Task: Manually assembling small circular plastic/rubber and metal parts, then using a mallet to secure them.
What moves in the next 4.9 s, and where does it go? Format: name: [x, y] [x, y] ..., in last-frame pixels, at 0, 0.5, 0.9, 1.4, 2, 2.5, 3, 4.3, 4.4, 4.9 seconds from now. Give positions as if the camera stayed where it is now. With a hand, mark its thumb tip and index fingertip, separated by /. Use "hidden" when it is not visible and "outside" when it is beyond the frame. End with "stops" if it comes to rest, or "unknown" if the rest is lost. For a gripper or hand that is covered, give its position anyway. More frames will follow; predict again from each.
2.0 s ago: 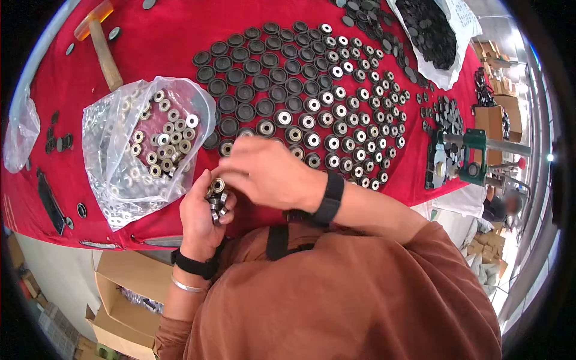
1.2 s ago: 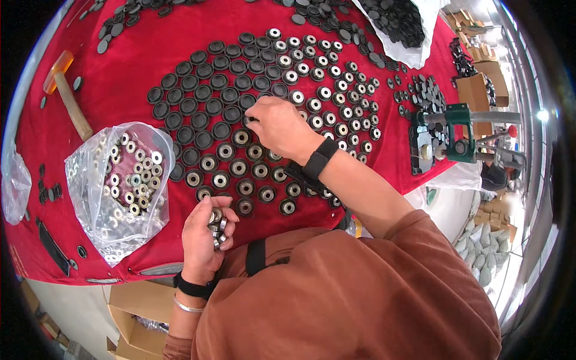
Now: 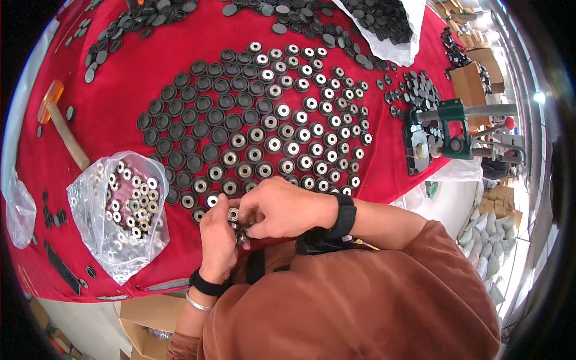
handful of metal bearings: [239, 229] [226, 219] [222, 214] [225, 205] [225, 213] [213, 211] hidden hidden hidden hidden
small metal bearing: [233, 214] [265, 103] [261, 110] hidden hidden hidden hidden hidden hidden hidden
small metal bearing: hidden hidden hidden [217, 193] [250, 119] hidden hidden hidden hidden hidden
left hand: [220, 193]/[242, 206] [210, 185]/[235, 194] [205, 179]/[231, 186] [203, 173]/[232, 175] [210, 178]/[239, 185] [192, 173]/[218, 190] [198, 170]/[224, 184] [251, 213]/[258, 230] [251, 215]/[256, 231] [241, 205]/[239, 219]
right hand: [254, 230]/[250, 222] [263, 108]/[263, 100] [263, 114]/[262, 106] [234, 196]/[226, 188] [252, 127]/[251, 118] [217, 168]/[223, 161] [227, 200]/[225, 197] [243, 229]/[247, 213] [251, 231]/[253, 217] [236, 212]/[242, 196]

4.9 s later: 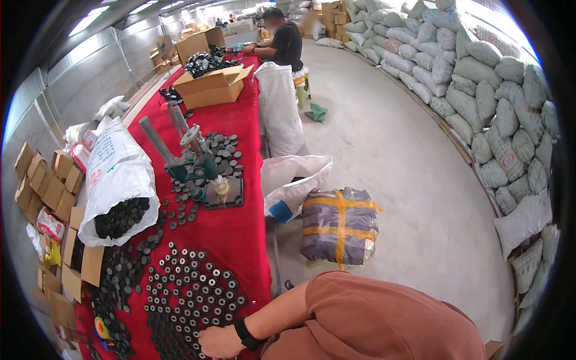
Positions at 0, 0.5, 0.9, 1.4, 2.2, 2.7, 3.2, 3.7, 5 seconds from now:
handful of metal bearings: hidden hidden outside outside [209, 358] [211, 359] [209, 359] outside outside
left hand: [211, 354]/[220, 358] [215, 354]/[221, 357] [224, 358]/[228, 353] outside/[227, 356] [197, 359]/[195, 350] [198, 358]/[197, 350] [197, 358]/[195, 351] outside/[195, 358] outside/[202, 352]
right hand: [222, 355]/[215, 349] [224, 355]/[217, 349] [177, 301]/[176, 298] [169, 313]/[167, 310] [179, 335]/[175, 334] [174, 323]/[170, 320] [176, 323]/[176, 320] [197, 351]/[196, 348] [191, 342]/[187, 340]

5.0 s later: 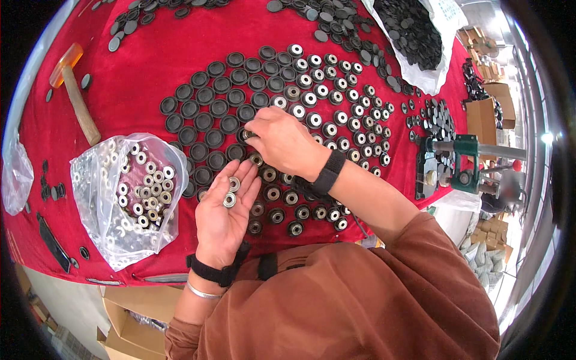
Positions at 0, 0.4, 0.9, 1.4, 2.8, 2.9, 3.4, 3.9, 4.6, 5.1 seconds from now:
handful of metal bearings: [231, 192] [228, 191] [225, 210] [218, 205] hidden hidden hidden hidden hidden hidden
handful of metal bearings: hidden hidden hidden hidden hidden hidden hidden [126, 178] [228, 239] [181, 210]
small metal bearing: hidden hidden hidden hidden hidden hidden hidden hidden [230, 221] [202, 172]
left hand: [222, 174]/[236, 161] [215, 175]/[232, 161] [213, 188]/[230, 179] [200, 186]/[220, 176] [167, 211]/[152, 169] [172, 208]/[161, 170] [156, 175]/[145, 172] [127, 171]/[120, 172] [216, 201]/[234, 217] [166, 192]/[175, 185]
right hand: [252, 141]/[252, 131] [248, 145]/[255, 142] [248, 159]/[244, 149] [241, 164]/[242, 157] [223, 187]/[220, 175] [224, 190]/[228, 183] [231, 203]/[227, 193] [245, 204]/[241, 193] [237, 219]/[229, 208] [210, 176]/[207, 170]

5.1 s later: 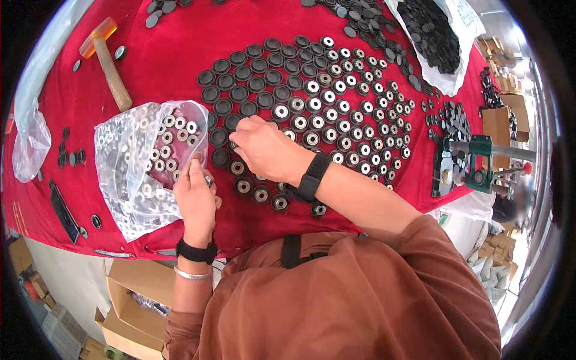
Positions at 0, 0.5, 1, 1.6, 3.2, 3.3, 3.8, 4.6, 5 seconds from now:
handful of metal bearings: [208, 181] [233, 200] [239, 211] hidden [202, 183] [201, 181] [207, 185] [217, 182] [218, 180]
left hand: [195, 161]/[204, 157] [219, 166]/[246, 179] [223, 170]/[245, 196] [212, 164]/[210, 151] [194, 163]/[188, 148] [192, 162]/[187, 147] [189, 160]/[208, 159] [202, 162]/[224, 159] [202, 160]/[225, 155]
right hand: [241, 150]/[239, 144] [237, 161]/[232, 150] [242, 192]/[246, 185] [221, 147]/[222, 144] [228, 136]/[227, 128] [221, 135]/[221, 127] [217, 145]/[217, 138] [237, 135]/[234, 125] [236, 128]/[237, 124]

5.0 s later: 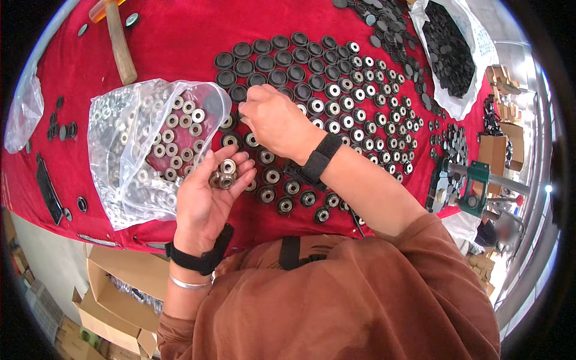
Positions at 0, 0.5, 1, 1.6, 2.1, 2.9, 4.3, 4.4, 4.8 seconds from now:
clear plastic bag of metal bearings: [153, 148] [153, 148] [153, 148] [153, 148] [153, 148] [153, 148] [156, 145] [154, 148] [121, 158]
handful of metal bearings: [223, 175] [227, 166] [233, 166] [247, 170] [252, 168] [249, 167] hidden hidden hidden
small metal bearing: [243, 115] [264, 99] [264, 99] [264, 99] [264, 99] [264, 99] hidden hidden hidden
small metal bearing: [229, 166] [231, 155] [263, 100] hidden hidden hidden hidden hidden hidden
small metal bearing: hidden hidden [234, 160] [252, 140] [280, 98] [280, 96] hidden hidden hidden
left hand: [208, 151]/[233, 148] [211, 151]/[232, 139] [218, 150]/[238, 141] [235, 151]/[253, 142] [239, 145]/[257, 138] [243, 142]/[261, 135] [193, 162]/[177, 143] [198, 186]/[180, 163] [118, 225]/[119, 230]
right hand: [247, 121]/[248, 117] [237, 179]/[238, 168] [264, 106]/[265, 98] [271, 142]/[264, 132] [282, 103]/[281, 93] [300, 97]/[304, 97] [315, 89]/[318, 83] [306, 109]/[309, 96] [312, 164]/[311, 150]

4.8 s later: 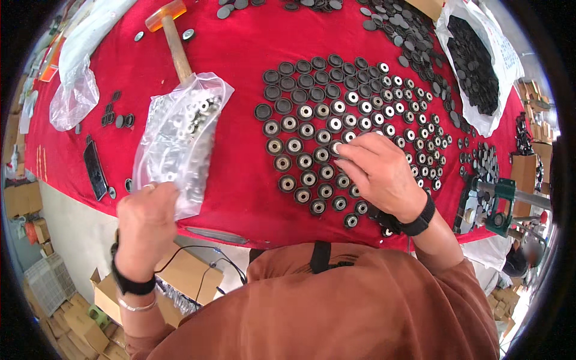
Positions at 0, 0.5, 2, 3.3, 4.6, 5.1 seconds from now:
clear plastic bag of metal bearings: [180, 144] [197, 154] [204, 156] stops
handful of metal bearings: hidden hidden [207, 163] [270, 240] [312, 229] [319, 185]
left hand: [167, 197]/[168, 201] [213, 164]/[203, 157] [197, 134]/[213, 140] [272, 209]/[286, 217] [323, 217]/[327, 226] [328, 171]/[331, 185]
right hand: [344, 167]/[342, 153] [346, 186]/[348, 174] [323, 189]/[325, 178] [316, 151]/[318, 149] [365, 96]/[366, 89] [347, 116]/[345, 113]

